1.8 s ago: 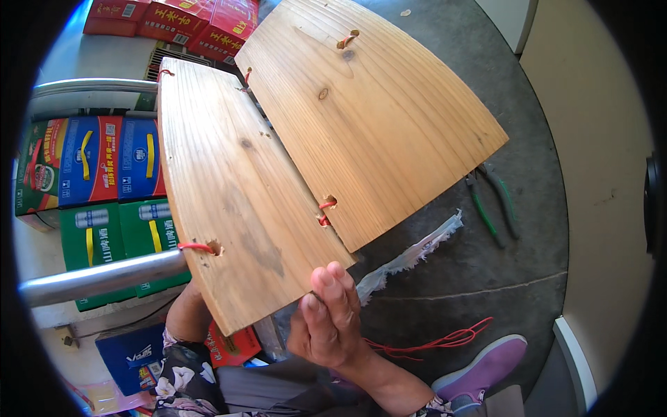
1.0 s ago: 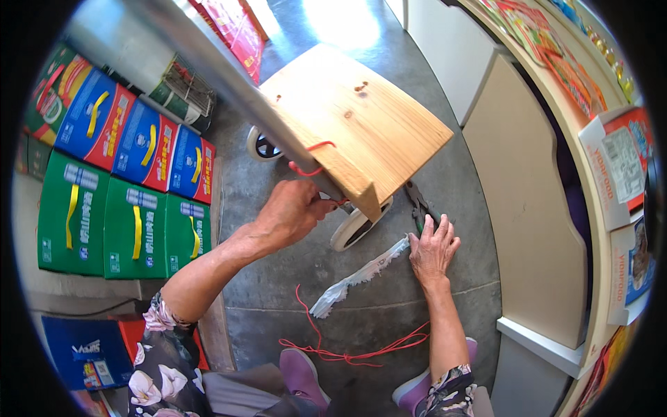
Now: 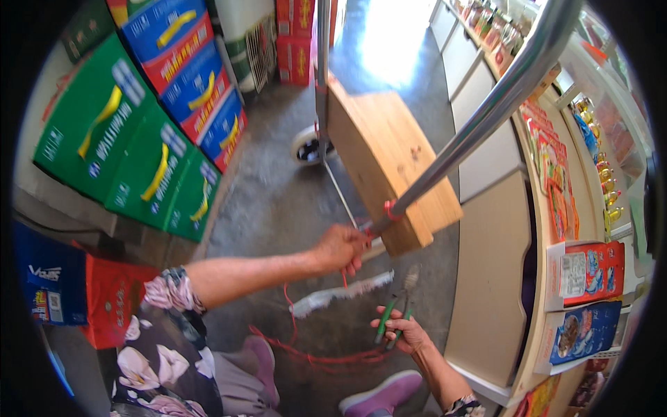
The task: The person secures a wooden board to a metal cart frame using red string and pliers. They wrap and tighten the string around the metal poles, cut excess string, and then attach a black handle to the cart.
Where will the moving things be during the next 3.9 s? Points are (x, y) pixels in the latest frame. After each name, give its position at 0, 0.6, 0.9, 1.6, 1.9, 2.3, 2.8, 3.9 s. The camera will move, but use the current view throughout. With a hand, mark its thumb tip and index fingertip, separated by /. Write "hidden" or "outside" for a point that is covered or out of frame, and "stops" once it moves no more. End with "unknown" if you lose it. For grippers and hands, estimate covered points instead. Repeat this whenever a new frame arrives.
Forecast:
metal hand cart with wooden boards: (370, 167) (376, 186) (377, 182) (377, 189) stops
green-handled pliers: (401, 302) (384, 308) (382, 296) (318, 314) (321, 340) (348, 344) (383, 312) (388, 275)
short red string piece: (345, 273) (334, 272) (335, 267) (337, 254) (337, 254) (337, 254) (365, 242) (364, 247)
left hand: (365, 243)/(369, 250) (358, 242)/(358, 246) (354, 240)/(351, 232) (324, 311)/(324, 319) (311, 355)/(318, 358) (316, 259)/(319, 251) (354, 251)/(347, 251) (361, 254)/(361, 258)
right hand: (391, 323)/(379, 311) (403, 350)/(368, 326) (400, 335)/(367, 311) (330, 348)/(333, 317) (326, 380)/(299, 371) (356, 378)/(346, 364) (403, 356)/(372, 329) (406, 319)/(378, 288)

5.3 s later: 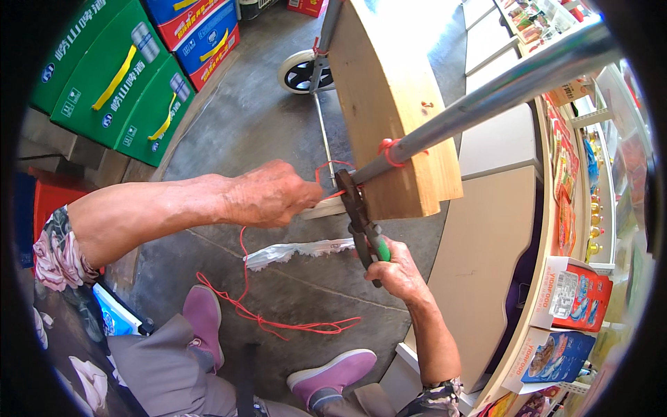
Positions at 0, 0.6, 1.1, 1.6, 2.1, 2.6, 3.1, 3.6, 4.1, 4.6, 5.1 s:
metal hand cart with wooden boards: (370, 115) (344, 116) (304, 109) (311, 98) (323, 89) (310, 86) (329, 98) stops
green-handled pliers: (361, 224) (351, 235) (343, 232) (351, 226) (327, 238) (303, 277) (324, 271) (366, 235) (365, 197) (377, 188) (373, 192)
short red string piece: (331, 196) (314, 203) (303, 215) (295, 225) (311, 223) (278, 254) (292, 255) (305, 257) stops
short red string piece: (323, 166) (323, 166) (323, 166) (323, 166) (323, 166) (323, 166) (341, 177) (336, 145) (335, 155) (334, 162) (325, 167)
left hand: (299, 205)/(306, 200) (274, 214)/(286, 210) (292, 212)/(294, 201) (374, 200)/(353, 140) (413, 153)/(386, 112) (410, 130)/(379, 90) (341, 164)/(331, 153) (326, 148)/(322, 147) (332, 155)/(327, 169) (332, 172)/(324, 181) (355, 143)/(359, 107)
right hand: (371, 273)/(362, 254) (362, 276)/(352, 266) (358, 257)/(359, 247) (367, 263)/(365, 256) (322, 282)/(303, 266) (307, 323)/(272, 290) (312, 321)/(289, 275) (353, 286)/(333, 237) (356, 253)/(340, 207) (369, 243)/(362, 225) (351, 233)/(353, 230)

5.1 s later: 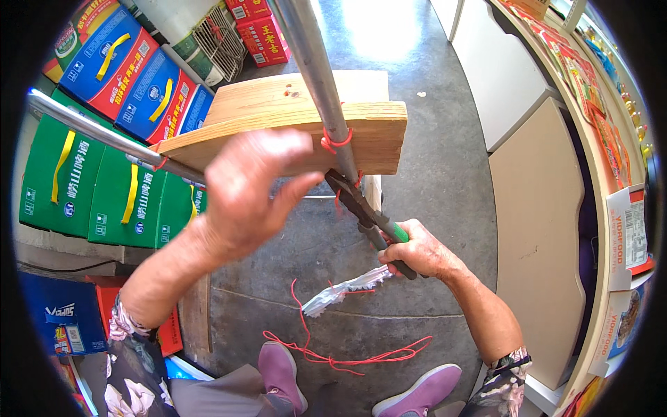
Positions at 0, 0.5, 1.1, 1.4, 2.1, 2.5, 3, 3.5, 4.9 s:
metal hand cart with wooden boards: (302, 144) (294, 146) (280, 155) (281, 158) (283, 143) stops
green-handled pliers: (367, 217) (363, 228) (315, 316) (382, 319) (447, 269) (433, 275) stops
short red string piece: (338, 203) (339, 218) (294, 319) (324, 318) stops
left hand: (320, 179)/(301, 146) (377, 145)/(352, 108) (383, 137)/(336, 125) (344, 105)/(321, 59) (349, 200)/(352, 192) (352, 191)/(349, 192) (353, 181)/(355, 187) (363, 214)/(360, 233) (282, 313)/(286, 306)
right hand: (385, 258)/(388, 254) (373, 264)/(364, 263) (343, 343)/(338, 330) (408, 343)/(404, 315) (448, 294)/(469, 272) (435, 261)/(443, 237) (362, 190)/(372, 177) (373, 177)/(375, 173) (365, 293)/(365, 288)

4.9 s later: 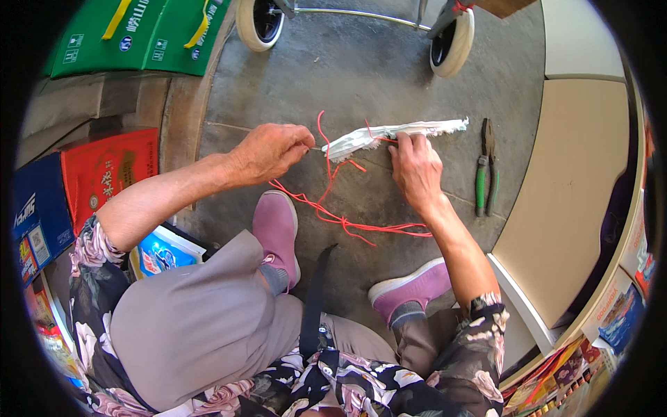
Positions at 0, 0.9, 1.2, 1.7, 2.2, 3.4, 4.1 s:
frayed white cloth strip: (394, 131) (397, 148) (410, 105) (430, 115) (430, 115) (430, 115) (427, 107)
long bundle of red string: (345, 222) (345, 222) (345, 222) (347, 221) (347, 221) (348, 167) (325, 207)
short red string piece: (387, 141) (397, 134) (455, 116) hidden hidden hidden hidden
short red string piece: (351, 164) (351, 164) (351, 164) (349, 162) (364, 82) hidden hidden
left hand: (303, 151)/(308, 144) (326, 164)/(329, 159) (302, 177)/(310, 169) (333, 167)/(336, 161) (362, 99)/(371, 102) (346, 172)/(362, 158) (342, 223)/(358, 211)
right hand: (399, 149)/(401, 142) (410, 162)/(407, 150) (443, 131)/(441, 125) (364, 172)/(362, 163) (349, 115)/(348, 113) (337, 185)/(342, 179) (439, 144)/(444, 134)

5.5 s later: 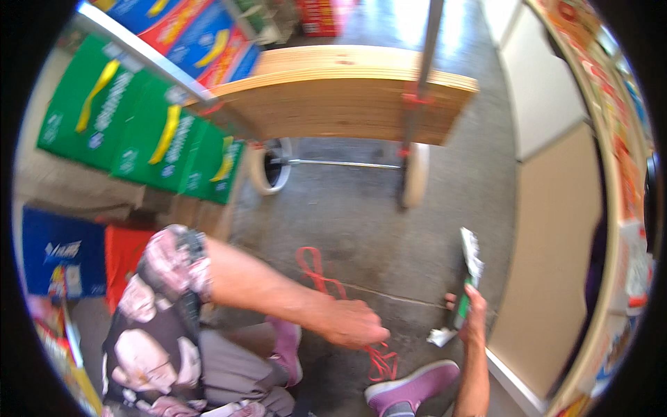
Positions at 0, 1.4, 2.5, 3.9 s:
frayed white cloth strip: (472, 266) hidden (525, 396) hidden
long bundle of red string: (349, 318) (304, 355) (369, 317) (360, 320)
left hand: (361, 341)/(366, 333) (306, 373)/(308, 366) (378, 319)/(379, 321) (375, 313)/(370, 311)

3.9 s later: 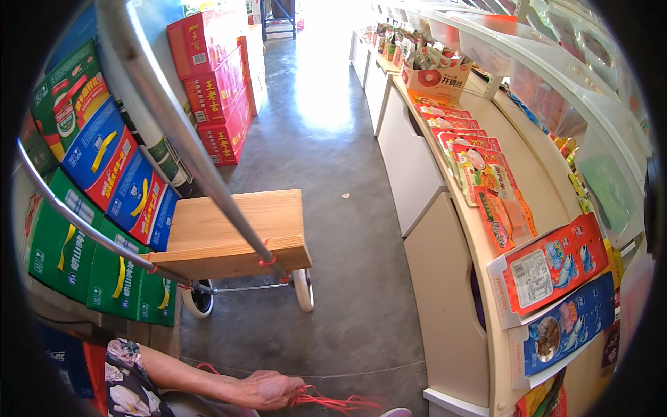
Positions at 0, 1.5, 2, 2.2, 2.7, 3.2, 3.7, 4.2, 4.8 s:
frayed white cloth strip: hidden (375, 380) (376, 381) (377, 387) (384, 396) (378, 384) (398, 414) hidden hidden
long bundle of red string: (297, 396) (366, 361) (414, 362) (409, 382) outside (332, 407) (294, 403) outside outside
left hand: (305, 390)/(303, 389) (328, 396)/(334, 399) (354, 411)/(359, 410) outside outside outside outside outside (109, 387)/(122, 394)
right hand: outside (385, 395)/(392, 395) (382, 397)/(389, 397) (383, 403)/(390, 402) (389, 410)/(394, 407) (381, 399)/(383, 399) outside outside outside

